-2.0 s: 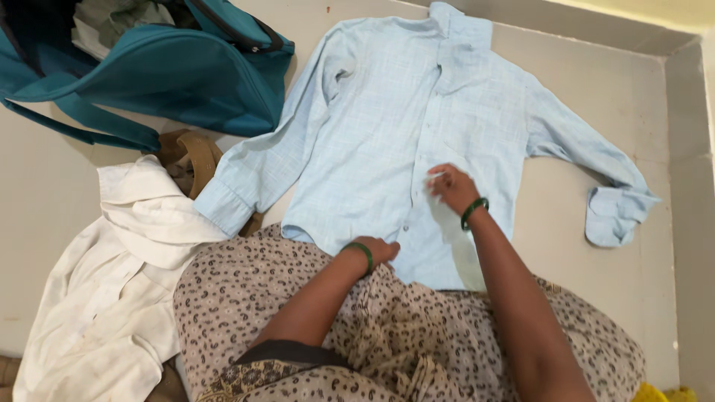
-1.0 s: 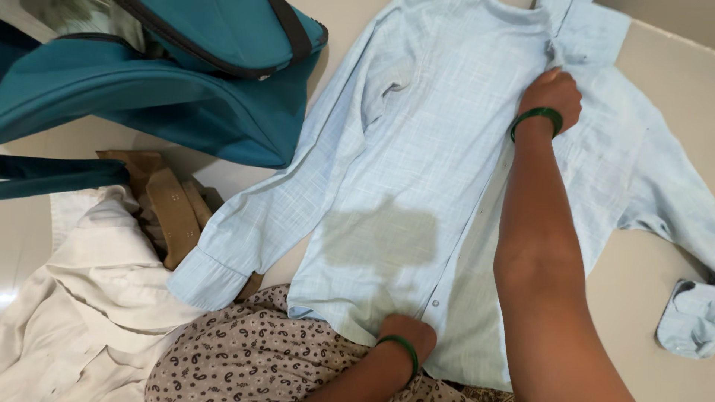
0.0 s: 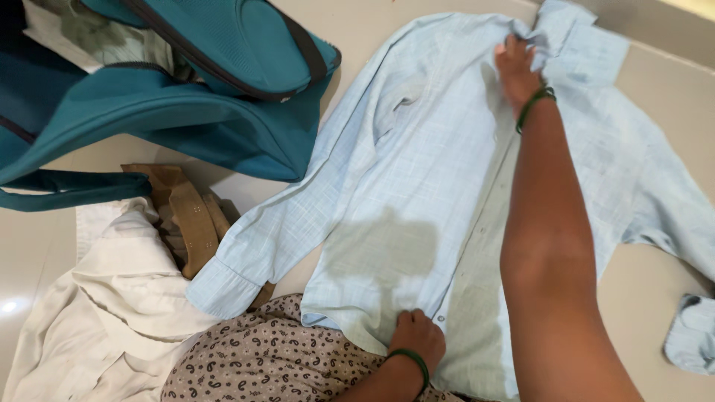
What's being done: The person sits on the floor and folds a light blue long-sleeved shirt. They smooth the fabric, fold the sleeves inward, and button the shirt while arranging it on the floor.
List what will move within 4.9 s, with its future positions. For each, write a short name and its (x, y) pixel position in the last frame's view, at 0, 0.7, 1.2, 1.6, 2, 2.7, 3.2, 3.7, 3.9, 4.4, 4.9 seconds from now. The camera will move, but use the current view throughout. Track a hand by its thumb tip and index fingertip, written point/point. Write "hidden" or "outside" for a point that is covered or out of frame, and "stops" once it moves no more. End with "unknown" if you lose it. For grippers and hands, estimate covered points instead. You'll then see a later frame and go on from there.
light blue long-sleeved shirt: (478, 199) (489, 211) (491, 212) (496, 216) (503, 221) (500, 226) (501, 226) (507, 232) (506, 231) (500, 234) (507, 230)
left hand: (425, 351)/(419, 338) (402, 267)/(366, 212) (416, 291)/(386, 223) (411, 292)/(376, 231) (403, 301)/(369, 242) (388, 297)/(365, 236) (368, 293)/(366, 236) (361, 317)/(367, 248) (361, 319)/(364, 249) (361, 312)/(367, 243) (360, 315)/(364, 243)
right hand: (499, 50)/(516, 35) (530, 260)/(569, 239) (534, 261)/(569, 240) (520, 267)/(560, 249) (485, 325)/(542, 308) (472, 348)/(544, 320) (469, 346)/(543, 320) (470, 348)/(545, 319) (471, 347)/(545, 317) (473, 346)/(543, 311) (480, 353)/(549, 309)

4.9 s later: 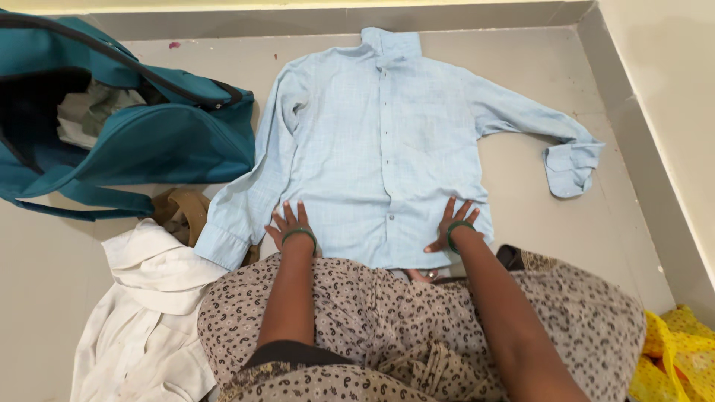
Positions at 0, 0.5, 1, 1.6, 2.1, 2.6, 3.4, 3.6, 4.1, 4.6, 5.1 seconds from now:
light blue long-sleeved shirt: (385, 151) (380, 157) (376, 149) (371, 150) (370, 151) (373, 153) stops
left hand: (316, 255)/(297, 201) (364, 215)/(362, 198) (369, 203)/(377, 191) (375, 199)/(377, 196) (373, 201)/(375, 199) stops
right hand: (424, 253)/(454, 199) (415, 204)/(421, 197) (380, 207)/(384, 184) (383, 202)/(386, 201) (382, 202)/(385, 201) (379, 198)/(382, 198) (377, 200)/(381, 200) (377, 200)/(381, 201) (376, 198)/(380, 198) stops

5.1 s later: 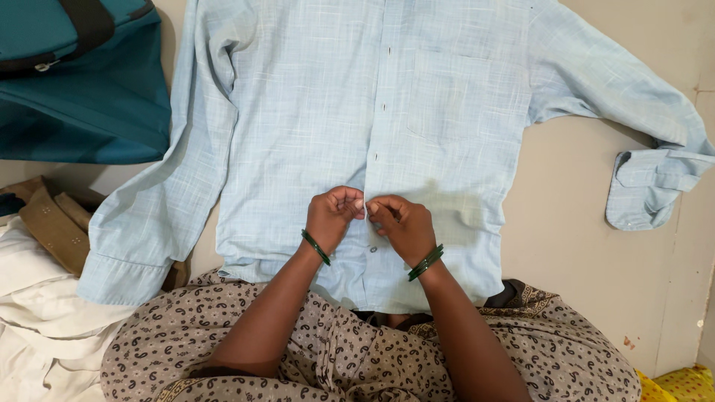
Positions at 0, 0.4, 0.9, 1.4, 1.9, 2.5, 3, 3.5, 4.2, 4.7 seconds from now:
left hand: (363, 200)/(365, 200) (366, 202)/(368, 202) (368, 203)/(365, 204) (363, 205)/(360, 205) (369, 202)/(365, 200) (363, 206)/(363, 202) (373, 204)/(368, 211) (373, 200)/(368, 215) (373, 204)/(367, 206) (370, 214)/(366, 216)
right hand: (373, 205)/(370, 205) (374, 208)/(375, 206) (368, 214)/(375, 209) (364, 216)/(374, 214) (376, 213)/(379, 214) (368, 221)/(371, 214) (375, 215)/(379, 211) (379, 214)/(382, 205) (378, 209)/(382, 210) (381, 217)/(381, 218)

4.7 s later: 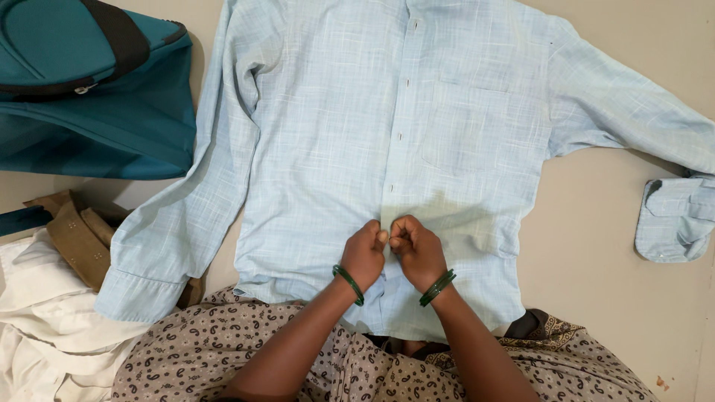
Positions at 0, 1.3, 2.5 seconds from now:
light blue long-sleeved shirt: (392, 156) (402, 149) (397, 141)
left hand: (384, 235)/(379, 236) (321, 179)/(278, 143) (337, 221)/(297, 178)
right hand: (394, 238)/(395, 239) (454, 193)/(489, 163) (400, 220)/(454, 191)

